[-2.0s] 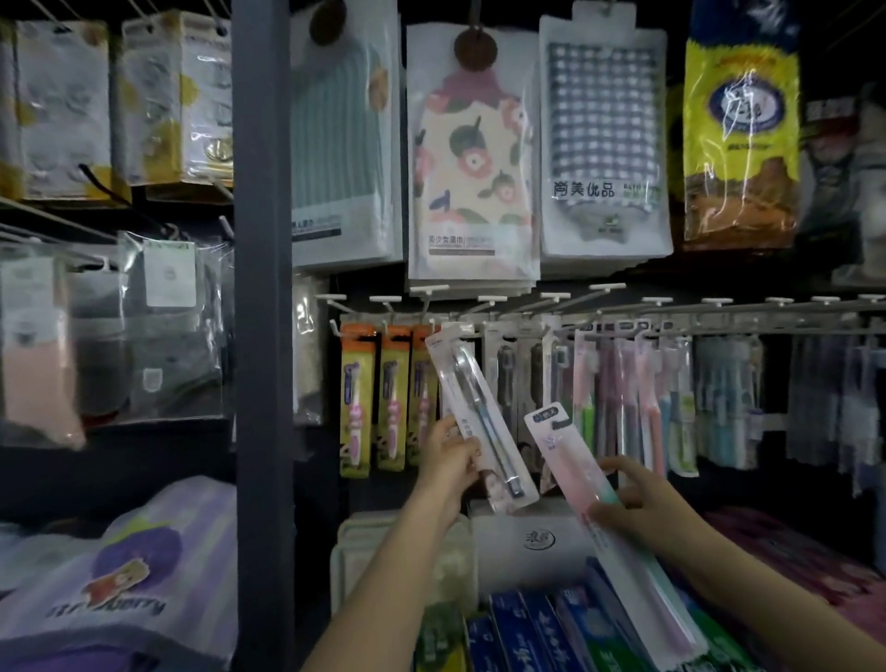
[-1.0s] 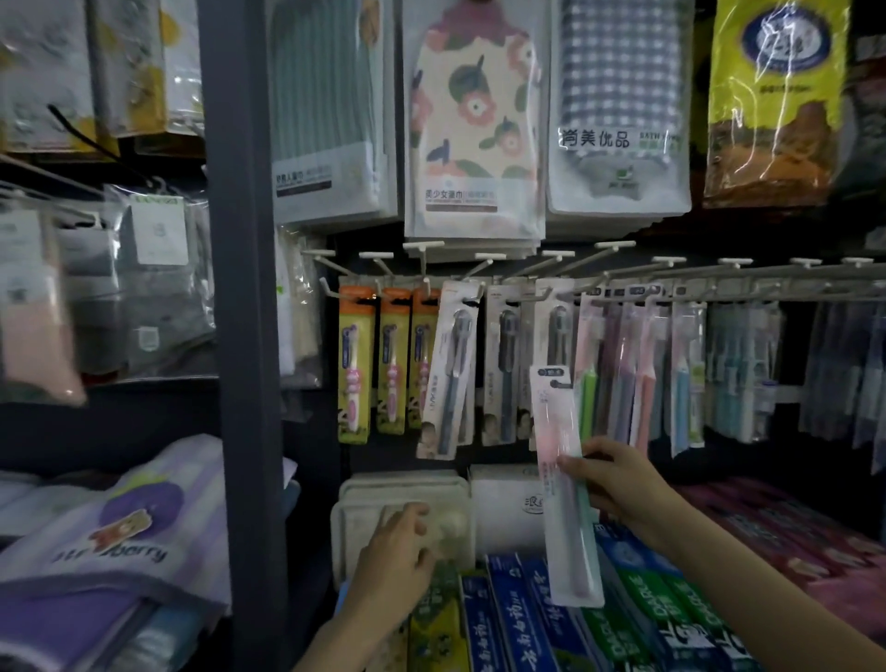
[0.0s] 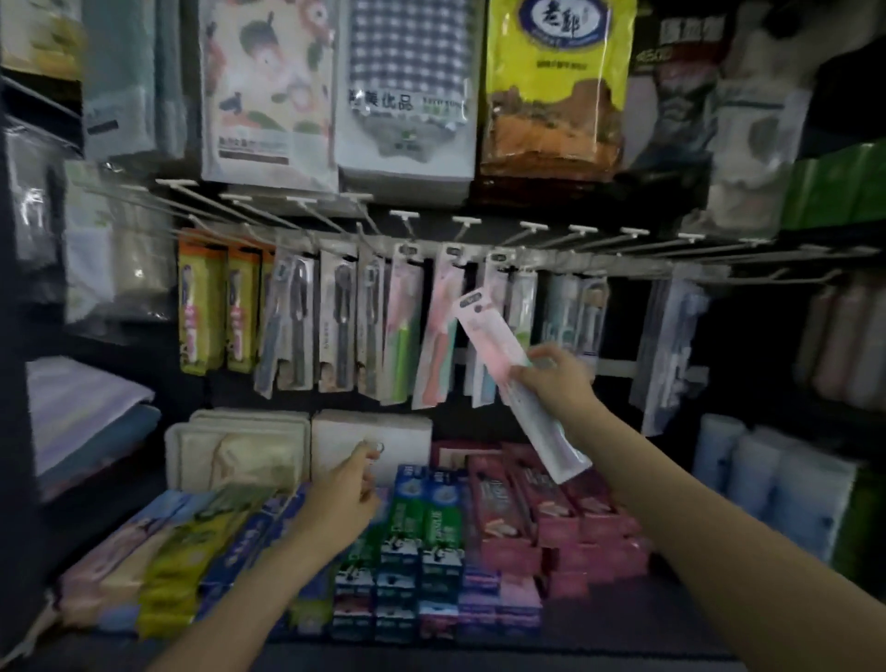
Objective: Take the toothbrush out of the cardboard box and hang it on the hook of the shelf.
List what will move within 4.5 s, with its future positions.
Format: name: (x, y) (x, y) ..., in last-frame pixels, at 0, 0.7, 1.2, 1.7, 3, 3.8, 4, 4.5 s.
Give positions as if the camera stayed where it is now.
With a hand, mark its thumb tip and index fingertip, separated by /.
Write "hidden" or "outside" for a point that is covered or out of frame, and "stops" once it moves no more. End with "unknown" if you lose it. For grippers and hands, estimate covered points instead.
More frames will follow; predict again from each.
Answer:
toothbrush in pink and white pack: (522, 385) (469, 345) (456, 340) (444, 326) stops
green toothbrush in yellow pack: hidden hidden hidden hidden outside (618, 467) (566, 460) (527, 481)
toothbrush in clear white case: hidden hidden hidden outside outside (660, 415) (606, 391) (534, 334)
left hand: (373, 488)/(377, 447) (394, 520)/(405, 494) (400, 527)/(411, 510) outside/(608, 650) outside (624, 489)/(626, 474) (579, 488)/(568, 470) (537, 511)/(532, 490)
right hand: (510, 364)/(520, 354) (460, 328)/(473, 321) (460, 336)/(480, 334) outside outside (713, 410)/(697, 386) (660, 384)/(646, 358) (595, 323)/(591, 293)

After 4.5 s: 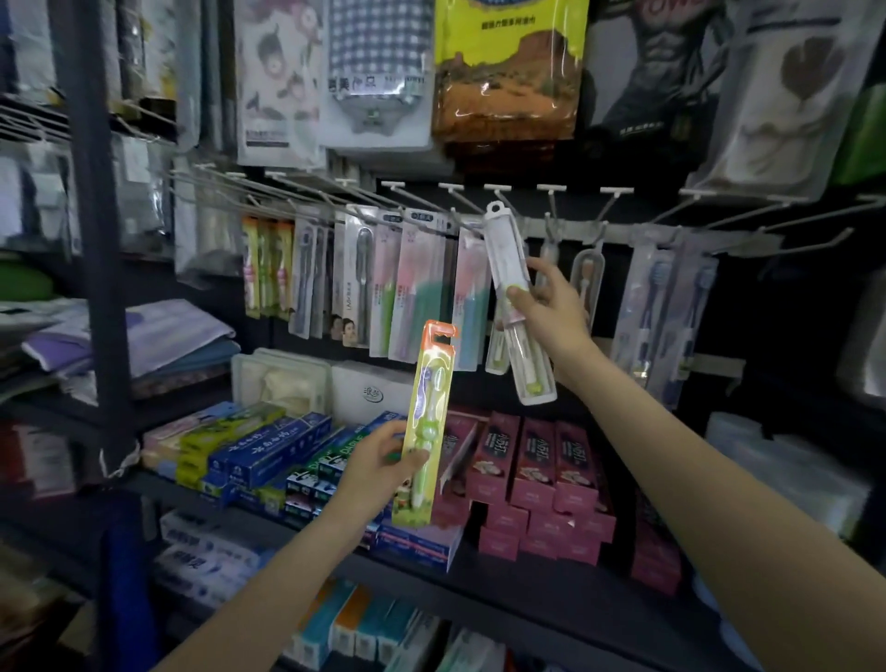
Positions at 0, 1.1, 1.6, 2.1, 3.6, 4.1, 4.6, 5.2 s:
green toothbrush in yellow pack: (425, 423) (216, 343) (206, 283) (202, 256) hidden hidden hidden hidden
left hand: (427, 450)/(429, 432) (249, 375)/(251, 366) (132, 274)/(149, 264) (140, 274)/(149, 278) outside outside outside outside
right hand: (511, 284)/(523, 256) (250, 342)/(241, 346) (238, 270)/(250, 275) (240, 253)/(248, 255) outside outside outside outside

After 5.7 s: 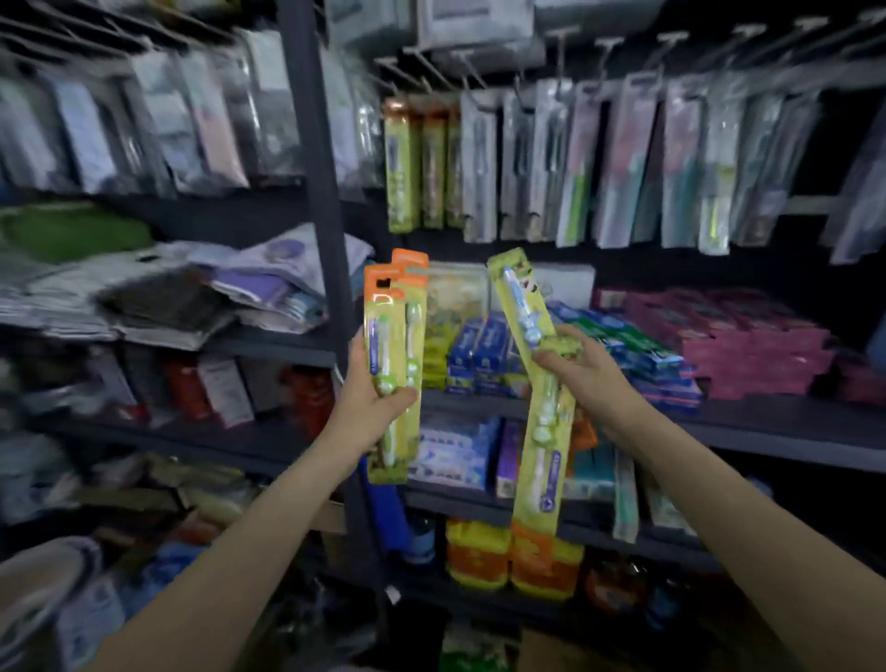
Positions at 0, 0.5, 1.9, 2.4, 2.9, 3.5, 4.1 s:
pair of yellow toothbrush packs: (395, 367) (387, 248) (394, 168) (391, 149) stops
blue toothbrush in yellow pack: (536, 330) (504, 227) (489, 199) (452, 207) (418, 234) (401, 228) (389, 225)
green toothbrush in yellow pack: (544, 464) (527, 340) (516, 283) (486, 295) (497, 246) (463, 198) (456, 195)
left hand: (408, 392)/(378, 331) (410, 258)/(350, 196) (413, 175)/(380, 129) (443, 200)/(450, 201) (410, 203)/(416, 203) (397, 201)/(403, 200) (385, 205)/(390, 204)
right hand: (530, 356)/(529, 344) (498, 244)/(502, 233) (494, 222)/(495, 214) (461, 220)/(455, 222) (537, 203)/(527, 207) (480, 215)/(477, 204) (479, 215)/(479, 201)

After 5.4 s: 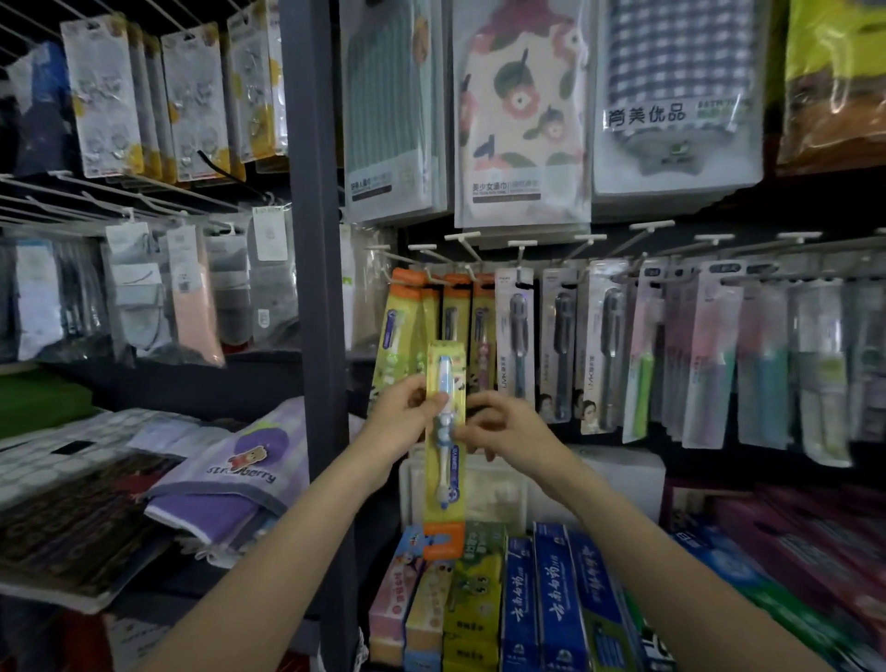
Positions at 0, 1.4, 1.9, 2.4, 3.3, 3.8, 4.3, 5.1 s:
blue toothbrush in yellow pack: (444, 446) (465, 342) (454, 359) stops
pink toothbrush in yellow pack: hidden hidden hidden hidden outside outside outside (416, 422)
green toothbrush in yellow pack: hidden hidden hidden hidden hidden outside outside (482, 367)
left hand: (445, 393)/(450, 392) (365, 351)/(369, 355) (502, 478)/(504, 470) outside outside outside outside (408, 402)/(410, 404)
right hand: (449, 427)/(453, 414) (460, 347)/(476, 338) (666, 509)/(668, 483) outside outside outside outside (463, 359)/(475, 332)

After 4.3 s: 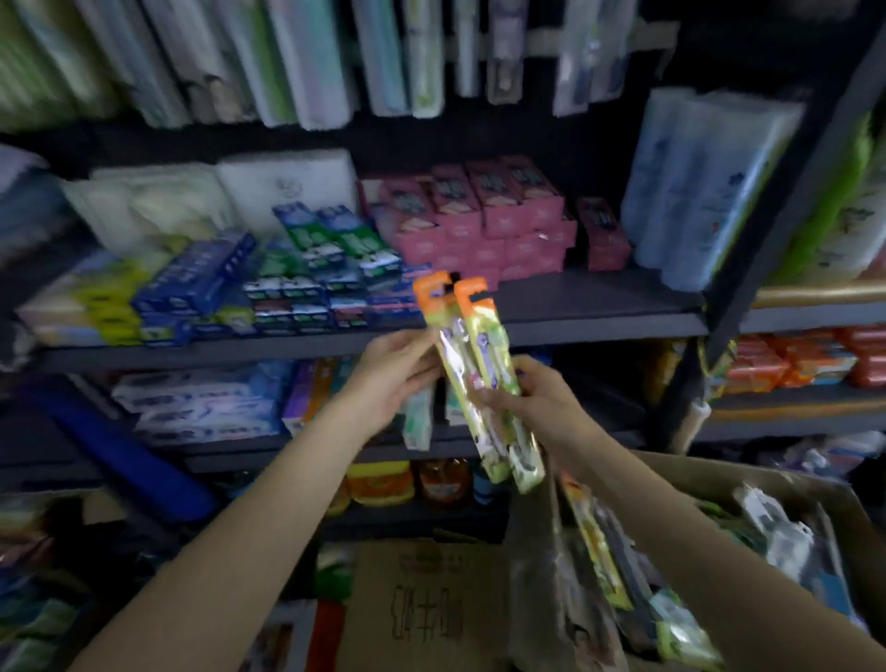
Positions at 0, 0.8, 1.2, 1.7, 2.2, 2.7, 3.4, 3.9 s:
pink toothbrush in yellow pack: (460, 377) outside outside outside outside outside outside outside
green toothbrush in yellow pack: (500, 384) (46, 30) (78, 29) (16, 9) outside outside stops
left hand: (441, 332)/(446, 336) outside outside outside outside outside outside (395, 314)/(394, 313)
right hand: (471, 396)/(483, 382) (2, 14)/outside (44, 8)/outside outside outside (20, 6)/(53, 13) (129, 86)/(149, 68) (582, 374)/(573, 373)

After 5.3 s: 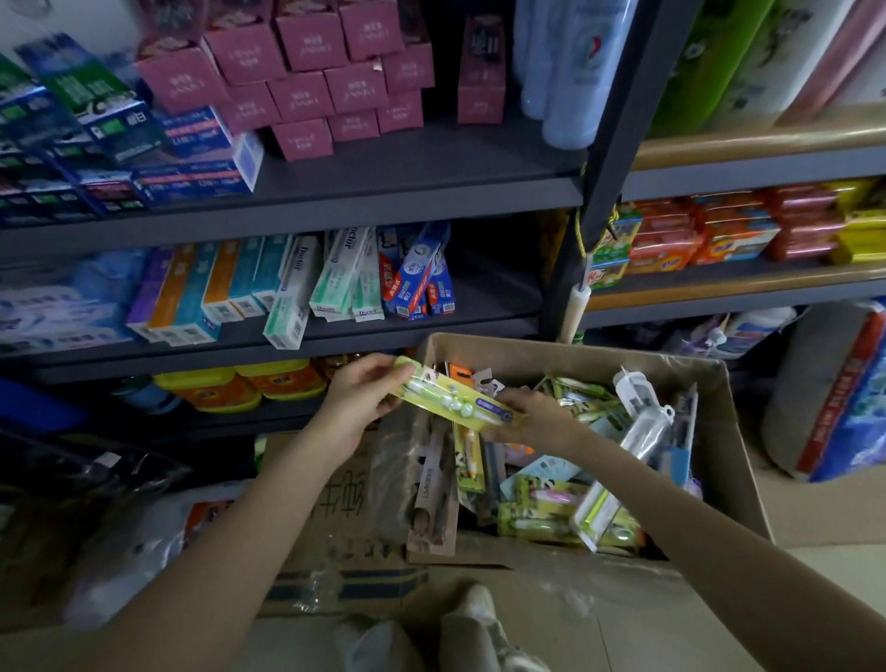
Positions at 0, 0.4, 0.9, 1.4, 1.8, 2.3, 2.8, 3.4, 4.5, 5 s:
green toothbrush in yellow pack: (460, 399) (440, 428) (392, 330) (75, 246) outside outside outside outside outside outside
pink toothbrush in yellow pack: (561, 496) (543, 477) (524, 366) (179, 271) outside outside outside outside stops
left hand: (412, 368)/(412, 366) (391, 410)/(392, 398) (367, 408)/(377, 377) (85, 349)/(81, 322) outside outside outside outside outside outside
right hand: (481, 434)/(488, 409) (540, 490)/(527, 455) (540, 291)/(548, 311) (232, 296)/(266, 258) outside outside outside outside outside outside

